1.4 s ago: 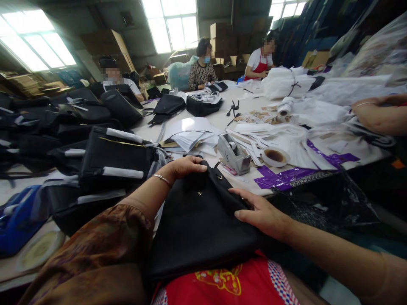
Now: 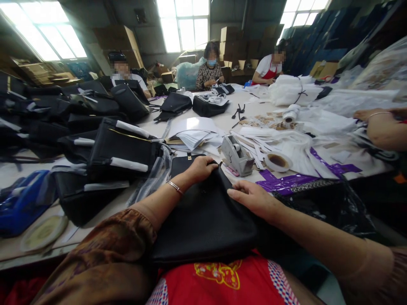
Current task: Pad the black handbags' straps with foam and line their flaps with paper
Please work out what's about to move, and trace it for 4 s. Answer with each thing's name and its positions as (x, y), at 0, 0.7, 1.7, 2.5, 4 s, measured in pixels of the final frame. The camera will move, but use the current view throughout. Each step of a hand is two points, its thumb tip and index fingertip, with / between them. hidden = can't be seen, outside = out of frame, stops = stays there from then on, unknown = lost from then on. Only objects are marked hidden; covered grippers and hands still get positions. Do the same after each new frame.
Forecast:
black leather handbag: (202, 213) (201, 213) (198, 211) (197, 214) (194, 218)
left hand: (217, 166)/(213, 171) (181, 196)/(169, 200) (171, 189)/(168, 200) (216, 169)/(205, 177) (202, 194)/(204, 190)
right hand: (227, 194)/(232, 195) (219, 190)/(218, 188) (216, 184)/(216, 190) (220, 181)/(220, 191) (218, 215)/(221, 212)

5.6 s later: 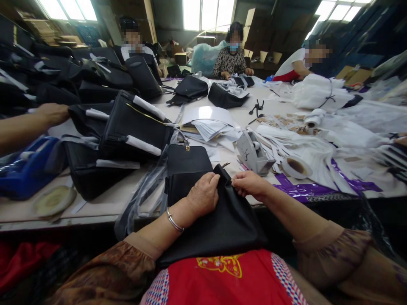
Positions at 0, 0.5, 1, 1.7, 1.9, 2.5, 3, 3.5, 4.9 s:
black leather handbag: (209, 212) (207, 208) (203, 211) (205, 185) (203, 194) (210, 210) (209, 210) (206, 210) (203, 211)
left hand: (217, 190)/(221, 177) (206, 179)/(203, 168) (199, 176)/(196, 177) (223, 163)/(222, 163) (225, 170)/(226, 162) (226, 174)/(228, 169) (224, 194)/(219, 174) (226, 192)/(215, 172) (221, 206)/(215, 178)
right hand: (233, 185)/(234, 186) (232, 187)/(233, 187) (230, 187)/(229, 187) (229, 188)/(228, 187) (228, 186)/(229, 187) (226, 185)/(229, 186) (225, 188)/(229, 187) (237, 218)/(243, 216) (209, 205)/(206, 184)

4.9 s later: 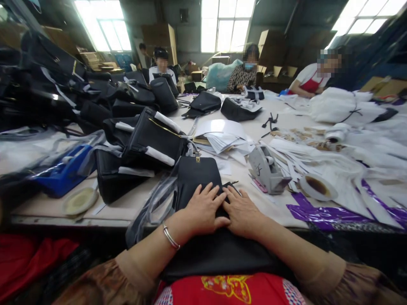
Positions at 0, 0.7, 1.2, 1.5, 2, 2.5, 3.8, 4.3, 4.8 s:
black leather handbag: (213, 227) (213, 205) (209, 199) (210, 214) (208, 226) (209, 225) (213, 220) (213, 220) (210, 223)
thin white paper sheet: (216, 129) (216, 125) (208, 123) (209, 159) (202, 180) (196, 192) (202, 188) (204, 187) (207, 186)
left hand: (232, 225)/(227, 193) (226, 224)/(223, 194) (224, 224)/(223, 193) (209, 209)/(210, 204) (189, 204)/(197, 197) (175, 220)/(179, 221) (221, 205)/(221, 184) (224, 207)/(226, 189) (223, 205)/(225, 187)
right hand: (219, 221)/(217, 198) (231, 135)/(235, 128) (216, 130)/(218, 133) (199, 185)/(201, 187) (201, 210)/(201, 203) (218, 213)/(217, 210) (228, 184)/(224, 177) (229, 182)/(226, 179) (230, 184)/(230, 183)

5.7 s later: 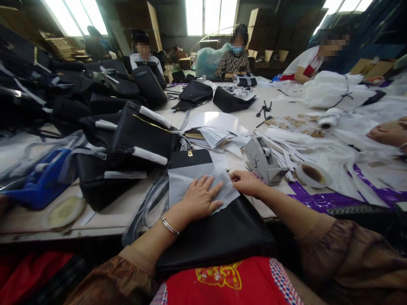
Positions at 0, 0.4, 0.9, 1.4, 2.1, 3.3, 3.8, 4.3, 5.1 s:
black leather handbag: (211, 220) (209, 218) (209, 219) (211, 221) (211, 218) (205, 179) (202, 182) (210, 214) (210, 218)
thin white paper sheet: (201, 189) (198, 189) (198, 189) (198, 197) (200, 197) (197, 181) (197, 184) (200, 196) (203, 199)
white foam roll: hidden hidden hidden hidden hidden hidden hidden (347, 153) (190, 176)
left hand: (222, 204)/(223, 184) (222, 204)/(223, 187) (220, 206)/(219, 186) (209, 233)/(210, 202) (219, 199)/(217, 181) (221, 198)/(219, 182) (221, 200)/(218, 182) (221, 203)/(219, 184) (223, 204)/(219, 185)
right hand: (228, 186)/(227, 184) (213, 179)/(207, 169) (208, 202)/(210, 180) (213, 222)/(208, 191) (214, 211)/(215, 189) unknown

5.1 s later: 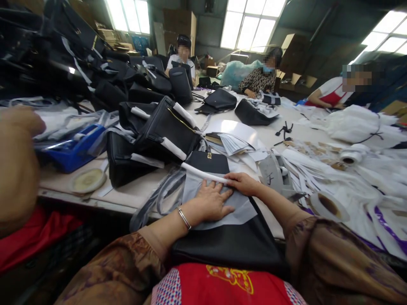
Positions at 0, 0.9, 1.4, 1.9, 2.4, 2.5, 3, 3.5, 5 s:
black leather handbag: (219, 220) (223, 222) (220, 221) (221, 222) (223, 227) (224, 228) (225, 224) (225, 231) (224, 224)
thin white paper sheet: (216, 200) (216, 199) (215, 197) (215, 200) (217, 207) (217, 209) (222, 217) (206, 218) (216, 212)
white foam roll: (207, 175) (208, 179) (208, 178) (206, 179) hidden hidden hidden (188, 183) (189, 185)
left hand: (236, 209)/(233, 190) (232, 203)/(223, 182) (231, 204)/(222, 182) (231, 203)/(223, 182) (230, 205)/(225, 183) (229, 206)/(223, 184) (212, 216)/(216, 203) (199, 214)/(191, 204) (202, 214)/(190, 211)
right hand: (226, 182)/(220, 181) (231, 182)/(226, 181) (221, 166)/(218, 161) (214, 164)/(217, 161) (222, 179)/(221, 177) (224, 182)/(220, 180) (230, 204)/(220, 198) (222, 219)/(216, 206) (233, 201)/(222, 202)

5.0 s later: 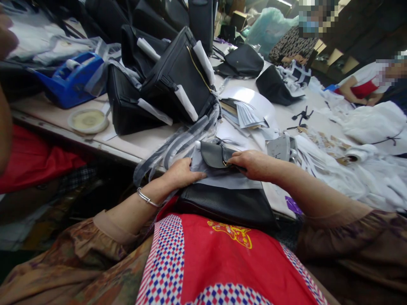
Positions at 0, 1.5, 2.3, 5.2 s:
black leather handbag: (226, 186) (234, 189) (233, 190) (262, 233)
thin white paper sheet: (219, 175) (243, 182) (237, 180) (262, 239)
white foam roll: (197, 146) (212, 151) hidden (202, 157)
left hand: (206, 175)/(194, 171) (229, 180)/(230, 174) (237, 169)/(233, 171) (233, 193)/(225, 153)
right hand: (239, 169)/(227, 168) (257, 187)/(256, 175) (256, 187)/(254, 175) (355, 243)/(364, 211)

